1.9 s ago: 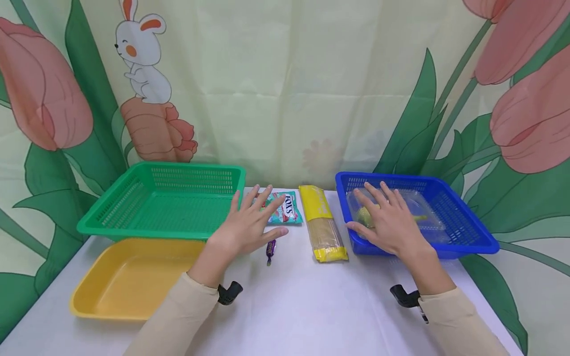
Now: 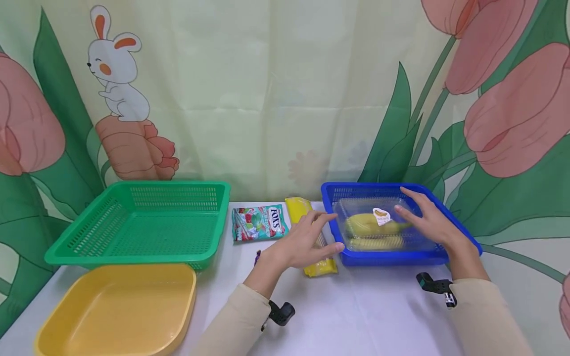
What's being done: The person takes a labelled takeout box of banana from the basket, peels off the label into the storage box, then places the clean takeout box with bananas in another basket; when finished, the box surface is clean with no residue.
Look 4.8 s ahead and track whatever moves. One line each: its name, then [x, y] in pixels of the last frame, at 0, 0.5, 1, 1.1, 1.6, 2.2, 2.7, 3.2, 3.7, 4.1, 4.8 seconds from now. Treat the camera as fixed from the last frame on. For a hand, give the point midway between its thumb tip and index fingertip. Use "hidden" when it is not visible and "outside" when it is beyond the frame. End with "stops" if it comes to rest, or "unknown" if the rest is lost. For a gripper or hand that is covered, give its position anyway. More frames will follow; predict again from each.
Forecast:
clear plastic takeout box of bananas: [381, 223] [381, 223] [381, 223] [381, 223] [380, 221] [384, 220] [383, 218] [384, 208] [381, 204] [368, 203] [322, 211]
white banana label sticker: [381, 216] [381, 216] [381, 216] [381, 216] [379, 214] [383, 214] [381, 213] [384, 201] [380, 195] [368, 194] [322, 200]
left hand: [345, 232] [352, 239] [352, 238] [350, 239] [348, 238] [347, 242] [347, 241] [339, 241] [313, 240] [294, 216] [276, 216]
right hand: [404, 197] [407, 201] [409, 204] [408, 206] [410, 206] [413, 210] [414, 206] [422, 192] [422, 185] [411, 182] [360, 186]

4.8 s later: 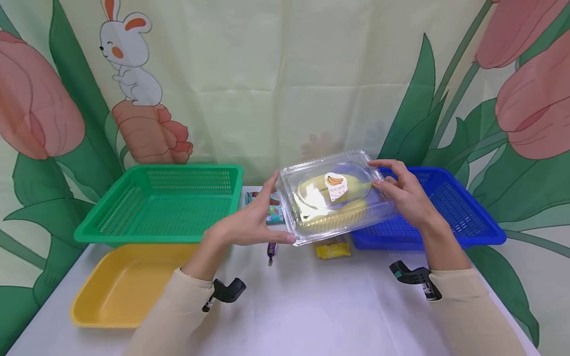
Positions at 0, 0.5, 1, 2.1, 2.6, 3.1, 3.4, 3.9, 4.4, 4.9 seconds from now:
clear plastic takeout box of bananas: [336, 197] [319, 203] [303, 218] [292, 277] [291, 290] stops
white banana label sticker: [336, 186] [322, 191] [304, 205] [295, 261] [294, 276] stops
left hand: [289, 202] [273, 207] [256, 218] [244, 267] [246, 282] [250, 282] [253, 279] [267, 276] [290, 277] [300, 290]
right hand: [377, 171] [363, 179] [347, 201] [347, 274] [349, 285] [348, 284] [341, 275] [329, 275] stops

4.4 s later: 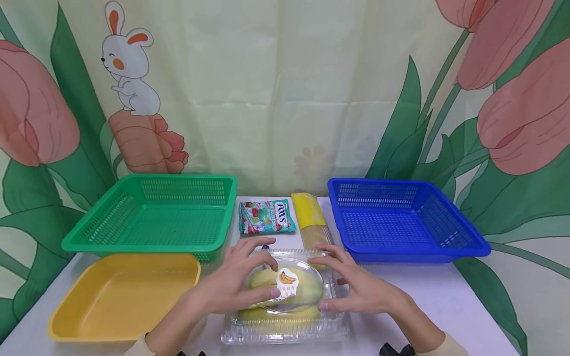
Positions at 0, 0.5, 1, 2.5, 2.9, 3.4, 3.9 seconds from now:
white banana label sticker: [287, 283] [288, 284] [288, 285] [206, 231] [174, 241] [149, 251] [146, 263]
left hand: [280, 284] [291, 299] [289, 299] [202, 245] [169, 255] [143, 264] [139, 274]

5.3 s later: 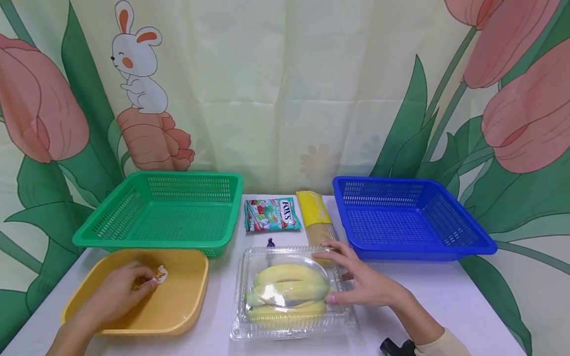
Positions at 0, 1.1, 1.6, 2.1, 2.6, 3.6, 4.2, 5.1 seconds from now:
left hand: [159, 287] [158, 291] [154, 292] [154, 293] [156, 293] [196, 288] [240, 276] [252, 291]

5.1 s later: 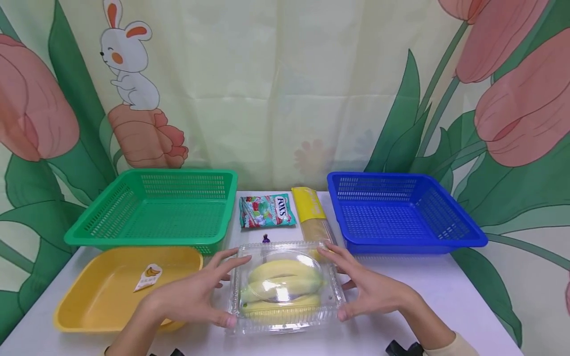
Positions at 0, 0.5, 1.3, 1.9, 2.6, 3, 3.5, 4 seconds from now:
clear plastic takeout box of bananas: [284, 288] [284, 286] [272, 266] [237, 224] [196, 200] [185, 197] [175, 196] [172, 206]
left hand: [247, 286] [250, 288] [230, 273] [188, 231] [157, 204] [148, 198] [136, 195] [135, 206]
right hand: [329, 279] [330, 285] [324, 267] [288, 227] [246, 204] [228, 197] [213, 193] [208, 203]

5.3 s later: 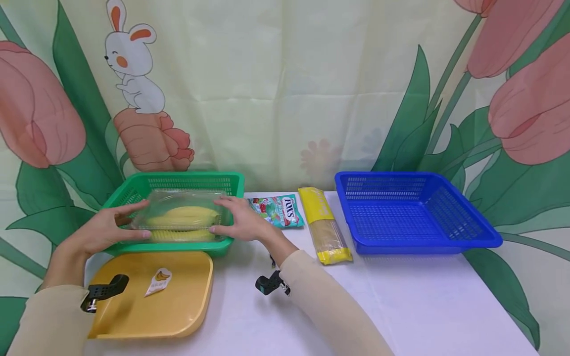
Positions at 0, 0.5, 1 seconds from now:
left hand: [149, 218] [156, 220] [154, 208]
right hand: [214, 216] [214, 219] [225, 222]

